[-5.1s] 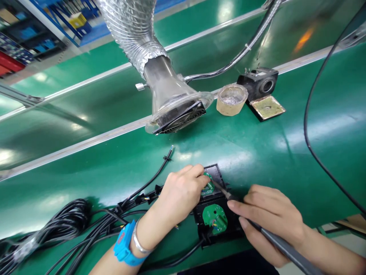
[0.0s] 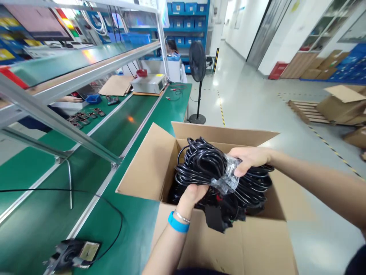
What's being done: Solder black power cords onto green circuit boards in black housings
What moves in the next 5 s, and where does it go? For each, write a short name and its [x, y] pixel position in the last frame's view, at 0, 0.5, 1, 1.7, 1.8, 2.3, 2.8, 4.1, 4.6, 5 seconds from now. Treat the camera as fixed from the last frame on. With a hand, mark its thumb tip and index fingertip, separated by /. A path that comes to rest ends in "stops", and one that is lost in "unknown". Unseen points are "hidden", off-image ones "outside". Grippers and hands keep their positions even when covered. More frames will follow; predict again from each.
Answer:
bundle of coiled black power cords: [220, 172] [216, 194] [192, 204] [149, 227] [148, 225] [150, 216] [148, 222] [143, 213] [137, 218] [136, 218]
clear plastic wrap strip: [230, 174] [234, 194] [206, 195] [163, 208] [163, 206] [160, 200] [159, 200] [159, 202] [154, 204] [154, 204]
right hand: [237, 174]/[228, 173] [240, 200]/[222, 187] [209, 202]/[208, 188] [174, 216]/[170, 209] [175, 209]/[172, 208] [168, 212]/[165, 204] [166, 220]/[167, 207] [157, 184]/[155, 184] [160, 218]/[153, 197] [160, 211]/[152, 201]

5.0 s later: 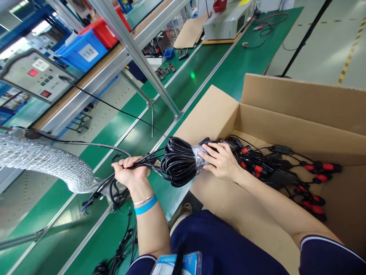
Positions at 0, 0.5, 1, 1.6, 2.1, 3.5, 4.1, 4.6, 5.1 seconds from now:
bundle of coiled black power cords: [184, 160] [185, 161] [190, 179] [191, 175] [191, 175] [189, 189] [195, 198] [184, 169] [192, 174]
clear plastic wrap strip: [200, 157] [199, 159] [203, 176] [204, 171] [204, 171] [206, 182] [208, 187] [201, 169] [231, 163]
left hand: [110, 160]/[122, 166] [104, 165]/[119, 160] [132, 172]/[144, 171] [135, 160]/[146, 169] [134, 161]/[147, 169] [126, 202]/[148, 198] [125, 248]/[153, 222] [130, 140]/[153, 158] [147, 134]/[162, 158]
right hand: [203, 166]/[199, 154] [207, 170]/[202, 146] [209, 190]/[214, 182] [220, 181]/[216, 180] [217, 179]/[217, 180] [209, 177]/[210, 180] [179, 164]/[181, 162] [220, 173]/[218, 171] [255, 174]/[255, 181]

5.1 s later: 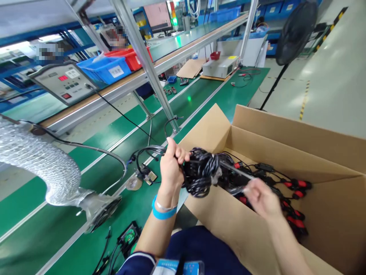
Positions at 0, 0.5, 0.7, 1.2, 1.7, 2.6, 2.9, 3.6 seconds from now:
bundle of coiled black power cords: [203, 171] [204, 196] [196, 183] [208, 173] [208, 176] [198, 194] [196, 189] [197, 186]
clear plastic wrap strip: [229, 170] [218, 181] [212, 175] [221, 169] [225, 172] [260, 136] [268, 129] [249, 169]
left hand: [170, 136]/[179, 157] [161, 193]/[165, 207] [150, 158]/[162, 181] [166, 141]/[180, 160] [164, 144]/[177, 163] [133, 196]/[147, 209] [138, 181]/[148, 197] [140, 184]/[148, 199]
right hand: [249, 177]/[248, 185] [171, 142]/[171, 140] [213, 157]/[207, 162] [200, 179]/[195, 177] [187, 181]/[183, 180] unknown

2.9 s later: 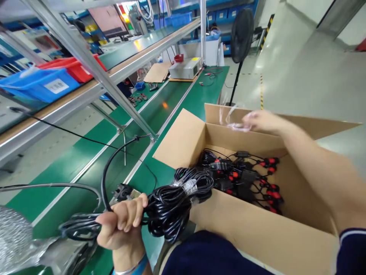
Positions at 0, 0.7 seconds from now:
clear plastic wrap strip: [234, 122] [230, 161]
right hand: [245, 119]/[240, 125] [222, 168]/[224, 170]

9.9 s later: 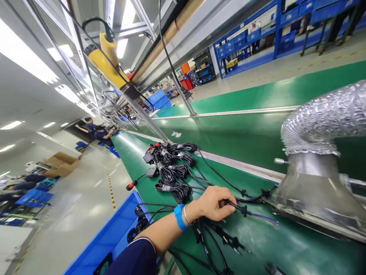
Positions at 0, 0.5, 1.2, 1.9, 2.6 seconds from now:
black power cord with stripped end: [174, 189] [158, 218] [155, 221] outside [171, 212]
left hand: [236, 211]/[235, 205] [24, 123]/[90, 101] outside outside outside

